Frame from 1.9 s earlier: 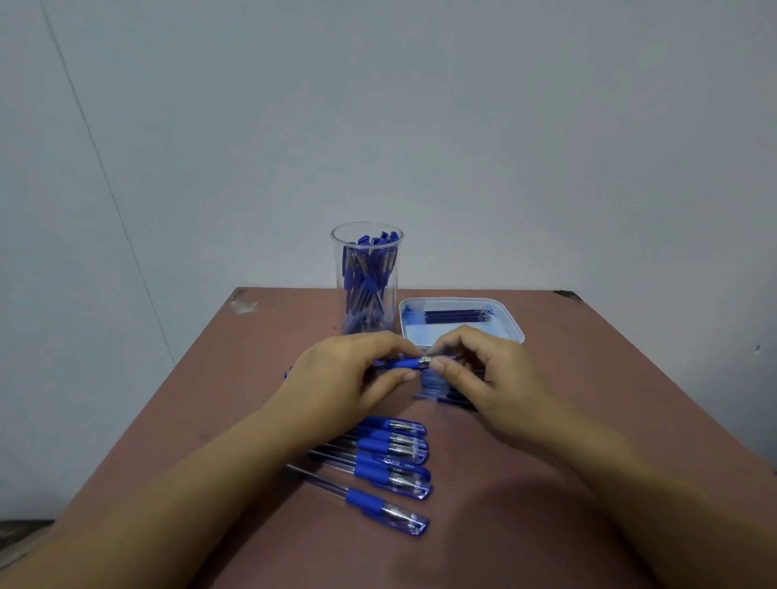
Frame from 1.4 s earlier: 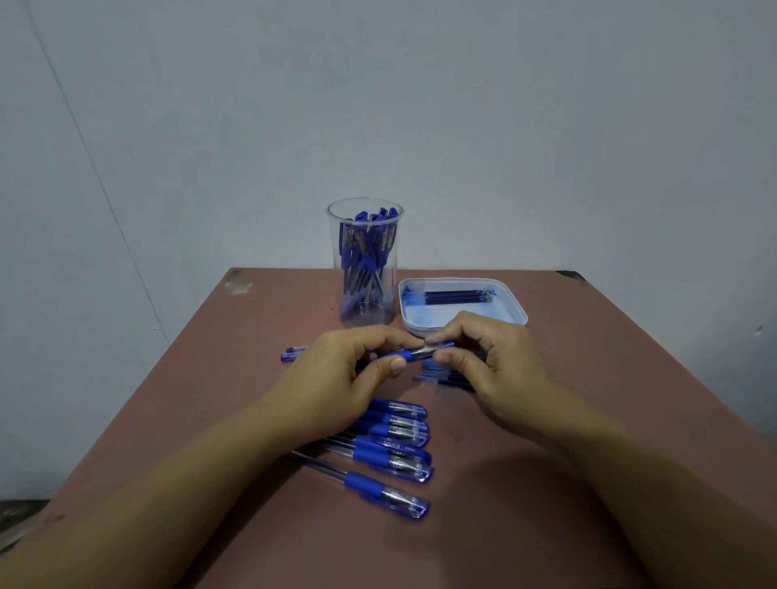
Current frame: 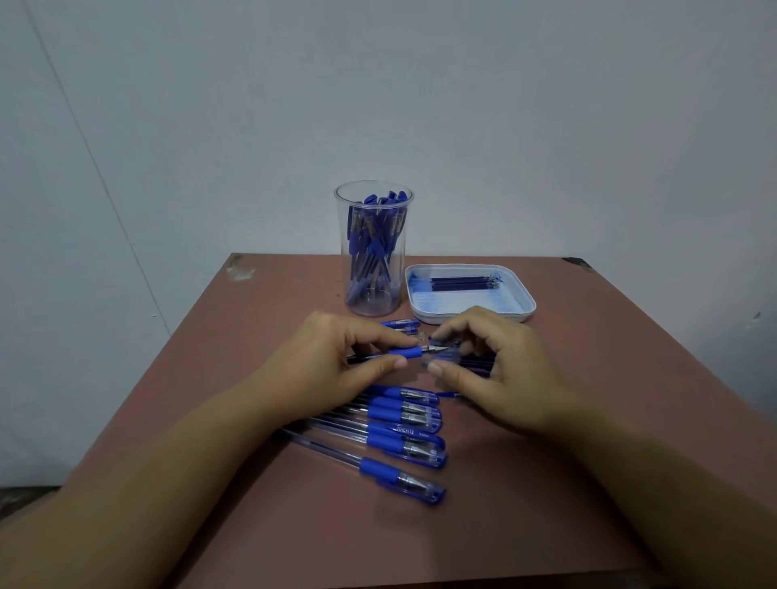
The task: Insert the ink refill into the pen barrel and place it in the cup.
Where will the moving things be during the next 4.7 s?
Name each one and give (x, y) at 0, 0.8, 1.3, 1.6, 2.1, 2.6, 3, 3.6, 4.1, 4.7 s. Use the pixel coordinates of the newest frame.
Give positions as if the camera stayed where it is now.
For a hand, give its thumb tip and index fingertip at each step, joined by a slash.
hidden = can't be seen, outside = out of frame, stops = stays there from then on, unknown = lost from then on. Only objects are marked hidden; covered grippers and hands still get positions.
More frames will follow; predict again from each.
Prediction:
clear pen with blue grip: (384, 355) (383, 355) (381, 355) (380, 357) (370, 348) (365, 349) (371, 353) (371, 352) (362, 344) (354, 334)
metal pen tip cone: (435, 349) (432, 352) (435, 350) (435, 353) (452, 342) (441, 380) stops
blue ink refill: hidden hidden hidden hidden hidden hidden (425, 347) (441, 346) (461, 339) (480, 337)
left hand: (401, 358)/(420, 335) (403, 361)/(420, 335) (402, 360)/(418, 335) (401, 363)/(420, 338) (392, 351)/(407, 329) (391, 353)/(403, 330) (394, 359)/(408, 337) (396, 360)/(410, 337) (384, 351)/(400, 330) (374, 339)/(391, 320)
right hand: (430, 361)/(434, 342) (432, 353)/(425, 345) (431, 357)/(424, 338) (429, 362)/(425, 341) (446, 348)/(438, 340) (440, 367)/(426, 364) (437, 347)/(436, 342) (456, 351)/(451, 340) (467, 344)/(462, 335) (487, 352)/(487, 346)

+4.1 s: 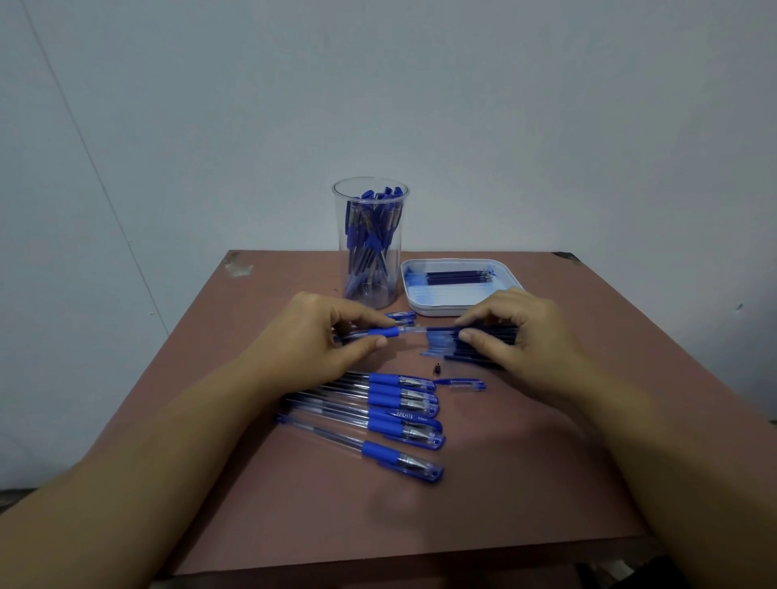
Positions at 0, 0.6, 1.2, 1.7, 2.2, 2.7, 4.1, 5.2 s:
clear pen with blue grip: (362, 334) (354, 325) (347, 322) (345, 321) (353, 323) (360, 328) (363, 336) (366, 341)
blue ink refill: (456, 329) (474, 328) (473, 328) (473, 328) (473, 328) hidden hidden hidden
blue ink refill: hidden hidden hidden (444, 284) (478, 287) (465, 325) (456, 332) (430, 339)
left hand: (383, 341)/(398, 320) (373, 330)/(390, 310) (366, 325)/(378, 308) (366, 324)/(378, 305) (372, 326)/(388, 306) (380, 335)/(394, 315) (386, 343)/(398, 325) (391, 349)/(404, 332)
right hand: (462, 333)/(457, 324) (482, 341)/(481, 335) (449, 279)/(442, 271) (446, 285)/(445, 285) (474, 297)/(474, 290) (460, 335)/(464, 326) (457, 344)/(458, 335) (447, 343)/(440, 335)

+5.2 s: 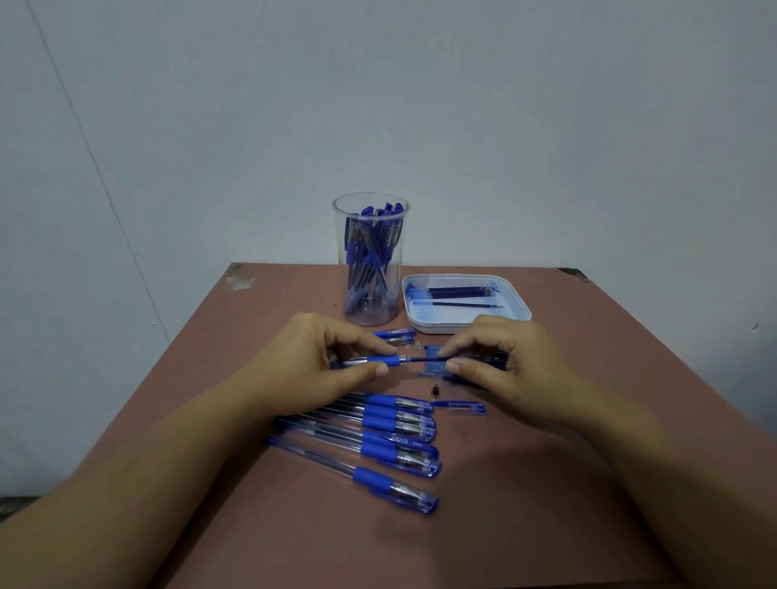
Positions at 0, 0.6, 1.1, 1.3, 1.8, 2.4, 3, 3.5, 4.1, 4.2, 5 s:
metal pen tip cone: (435, 391) (435, 391) (435, 391) (432, 388) (426, 348) (419, 359) (424, 356) (421, 362) (422, 362) (425, 361) (424, 350)
right hand: (446, 363)/(439, 355) (444, 358)/(434, 340) (431, 374)/(420, 357) (426, 391)/(419, 382) (429, 354)/(424, 348) (414, 364)/(409, 354) (417, 369)/(416, 346) (421, 357)/(414, 354) (417, 364)/(413, 351) (417, 365)/(411, 345) (426, 351)/(418, 336)

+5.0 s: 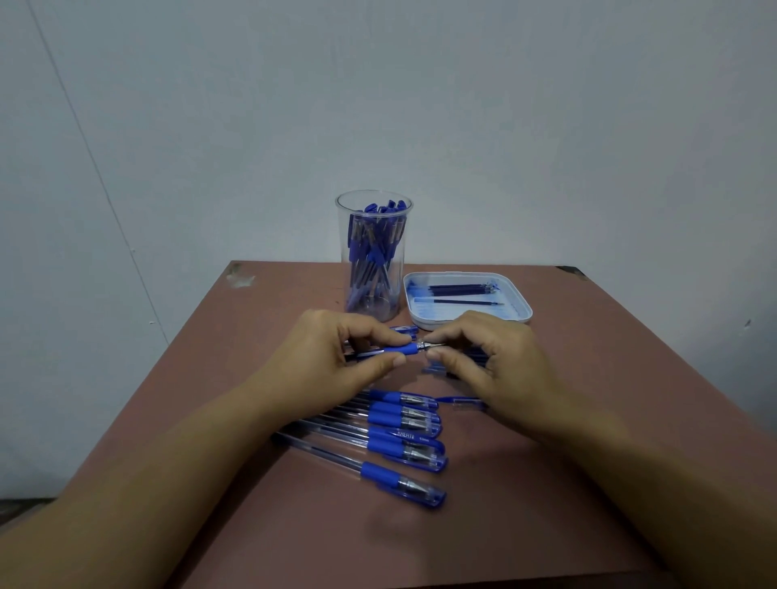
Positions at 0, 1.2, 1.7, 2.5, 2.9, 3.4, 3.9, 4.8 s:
clear pen with blue grip: (379, 352) (371, 355) (376, 357) (453, 252) (420, 178) (381, 248) hidden hidden
blue pen cap: (460, 401) (450, 347) (437, 349) (513, 240) (464, 146) (390, 202) hidden hidden
left hand: (401, 357)/(412, 338) (397, 363)/(406, 342) (401, 361)/(411, 343) (363, 261)/(344, 192) (370, 260)/(352, 192) (372, 258)/(353, 195) (377, 317)/(352, 237) (393, 414)/(384, 344)
right hand: (432, 347)/(424, 333) (441, 358)/(442, 345) (421, 352)/(412, 341) (490, 245)/(493, 233) (449, 158)/(474, 134) (388, 187)/(386, 203) (415, 265)/(413, 256) (401, 331)/(401, 325)

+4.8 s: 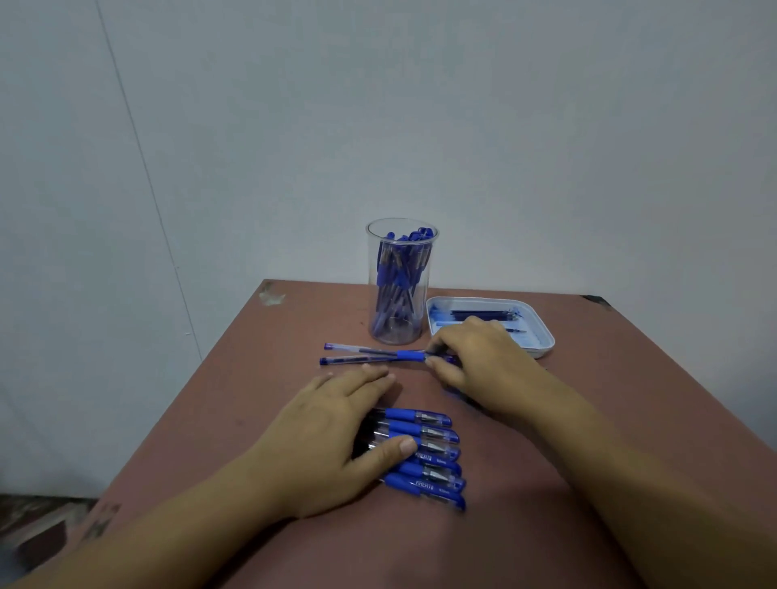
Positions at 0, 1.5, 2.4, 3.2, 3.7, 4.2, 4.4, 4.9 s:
clear pen with blue grip: (388, 358) (410, 371) (416, 384) (411, 383) (410, 383) (412, 383) (404, 379) (398, 378)
blue pen cap: (437, 357) (486, 373) (485, 436) stops
metal pen tip cone: hidden (456, 369) (463, 384) (461, 383) (463, 384) (464, 382) (476, 376) (466, 412)
left hand: (413, 434)/(406, 366) (430, 382)/(446, 357) (434, 393)/(444, 366) (434, 392)/(445, 364) (433, 393)/(445, 363) (435, 388)/(447, 366) (426, 385)/(440, 362) (422, 386)/(434, 361)
right hand: (423, 354)/(423, 348) (484, 385)/(491, 377) (454, 394)/(457, 378) (454, 388)/(454, 373) (453, 392)/(452, 372) (457, 390)/(455, 373) (470, 383)/(468, 369) (469, 406)/(456, 401)

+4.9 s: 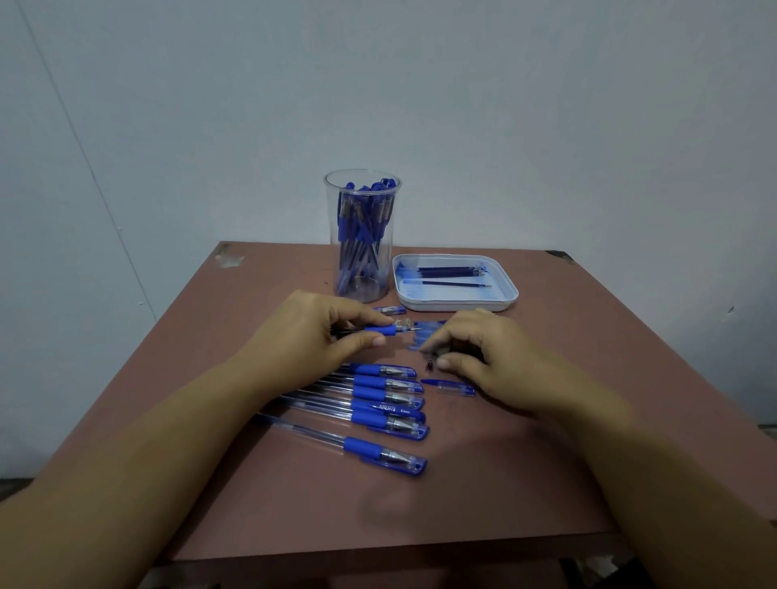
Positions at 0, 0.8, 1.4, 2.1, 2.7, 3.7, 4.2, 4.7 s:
clear pen with blue grip: (359, 332) (371, 334) (356, 324) (343, 318) stops
blue ink refill: hidden (429, 333) (452, 324) (474, 324) (462, 318) (462, 318) (462, 318) hidden
blue ink refill: (447, 284) (447, 284) (447, 284) (447, 284) (448, 282) (454, 307) (447, 306) (441, 318)
left hand: (385, 340)/(398, 315) (396, 344)/(408, 320) (378, 334)/(390, 311) (368, 329)/(381, 308) (367, 323)/(379, 300) stops
right hand: (433, 358)/(420, 352) (423, 343)/(422, 324) (458, 330)/(456, 320) (484, 334)/(482, 325) (465, 280)/(460, 272) (479, 310)/(463, 300) (471, 309)/(456, 300) (464, 323)/(449, 315)

